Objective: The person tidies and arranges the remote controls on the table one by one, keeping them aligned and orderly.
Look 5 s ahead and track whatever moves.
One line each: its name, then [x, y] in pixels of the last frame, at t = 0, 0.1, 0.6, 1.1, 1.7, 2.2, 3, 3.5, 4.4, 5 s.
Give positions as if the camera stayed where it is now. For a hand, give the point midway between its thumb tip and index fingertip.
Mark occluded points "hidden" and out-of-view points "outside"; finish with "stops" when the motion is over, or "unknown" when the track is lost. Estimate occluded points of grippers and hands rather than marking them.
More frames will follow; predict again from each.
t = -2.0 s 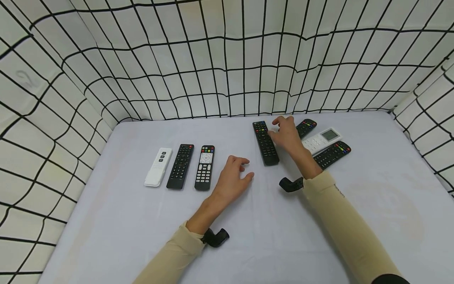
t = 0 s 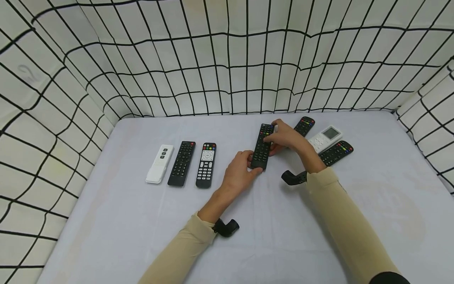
long black rectangular remote: [262, 147] [263, 146] [261, 148] [257, 150] [253, 151] [249, 154] [242, 159] [238, 161] [233, 165] [233, 166]
left hand: [249, 160] [248, 161] [248, 162] [244, 164] [240, 167] [236, 171] [230, 176] [226, 179] [223, 183] [222, 183]
right hand: [259, 132] [259, 132] [257, 131] [252, 132] [249, 132] [245, 135] [239, 140] [235, 142] [229, 146] [229, 147]

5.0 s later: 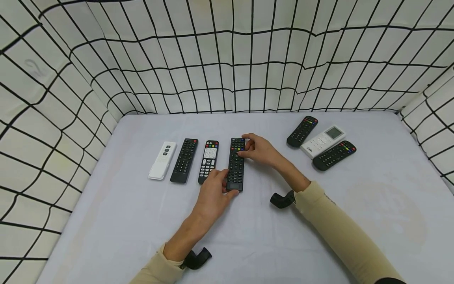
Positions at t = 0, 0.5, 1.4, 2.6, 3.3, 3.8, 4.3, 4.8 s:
left hand: [225, 181] [225, 182] [244, 169] [265, 162] [270, 160] [275, 157] [279, 150] [280, 144]
right hand: [232, 145] [233, 145] [261, 136] [296, 124] [303, 121] [300, 120] [301, 119] [299, 122]

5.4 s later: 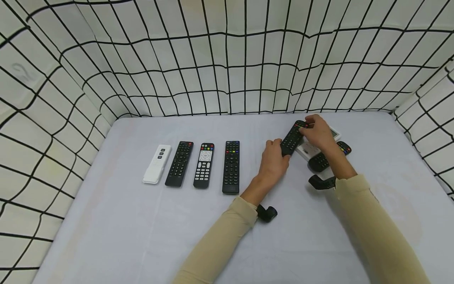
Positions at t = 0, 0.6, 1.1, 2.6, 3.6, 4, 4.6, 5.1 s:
rounded black remote: [293, 138] [292, 139] [290, 141] [271, 159] [260, 164] stops
left hand: [275, 147] [277, 152] [277, 154] [263, 170] [252, 176] [252, 177] [253, 175] [265, 166]
right hand: [294, 123] [294, 123] [289, 123] [266, 138] [254, 145] [254, 146] [258, 144] [276, 137]

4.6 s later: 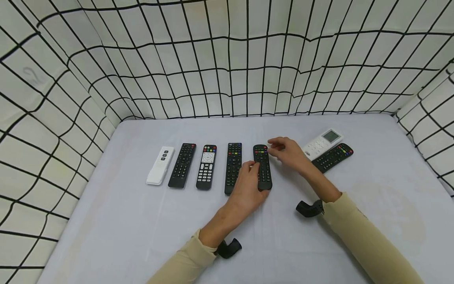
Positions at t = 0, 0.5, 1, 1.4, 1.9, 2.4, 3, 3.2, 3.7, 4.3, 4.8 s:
white remote with display: [322, 144] [322, 144] [322, 144] [322, 144] [322, 144] [323, 144] [323, 147] [323, 148] [322, 152] [324, 155] [321, 156]
left hand: [255, 176] [267, 168] [282, 166] [291, 164] [294, 162] [293, 157] [296, 161] [298, 163] [301, 165] [305, 167] [305, 168]
right hand: [260, 146] [278, 138] [302, 135] [316, 136] [329, 135] [327, 135] [324, 137] [324, 137] [322, 138] [323, 137] [317, 137]

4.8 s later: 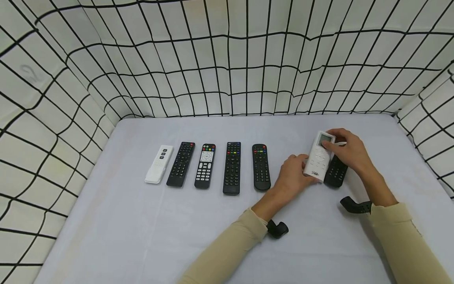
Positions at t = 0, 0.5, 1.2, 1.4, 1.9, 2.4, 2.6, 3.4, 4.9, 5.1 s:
white remote with display: [319, 156] [314, 159] [304, 162] [301, 164] [295, 165] [292, 166] stops
left hand: [304, 168] [302, 171] [293, 173] [291, 174] [287, 176] [283, 177] [283, 177] [295, 174] [323, 182] [322, 181]
right hand: [316, 137] [308, 140] [296, 144] [292, 146] [285, 146] [282, 147] [282, 148] [298, 141] [339, 150] [338, 151]

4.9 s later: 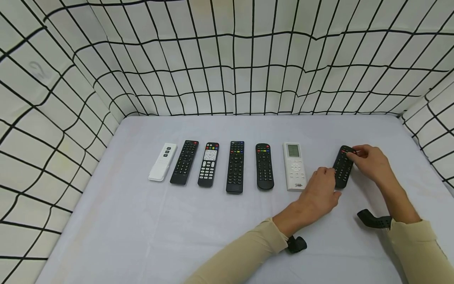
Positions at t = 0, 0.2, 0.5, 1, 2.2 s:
rounded black remote: [343, 166] [342, 169] [342, 171] [341, 168] [330, 163]
right hand: [343, 150] [342, 152] [341, 154] [338, 149] [319, 144]

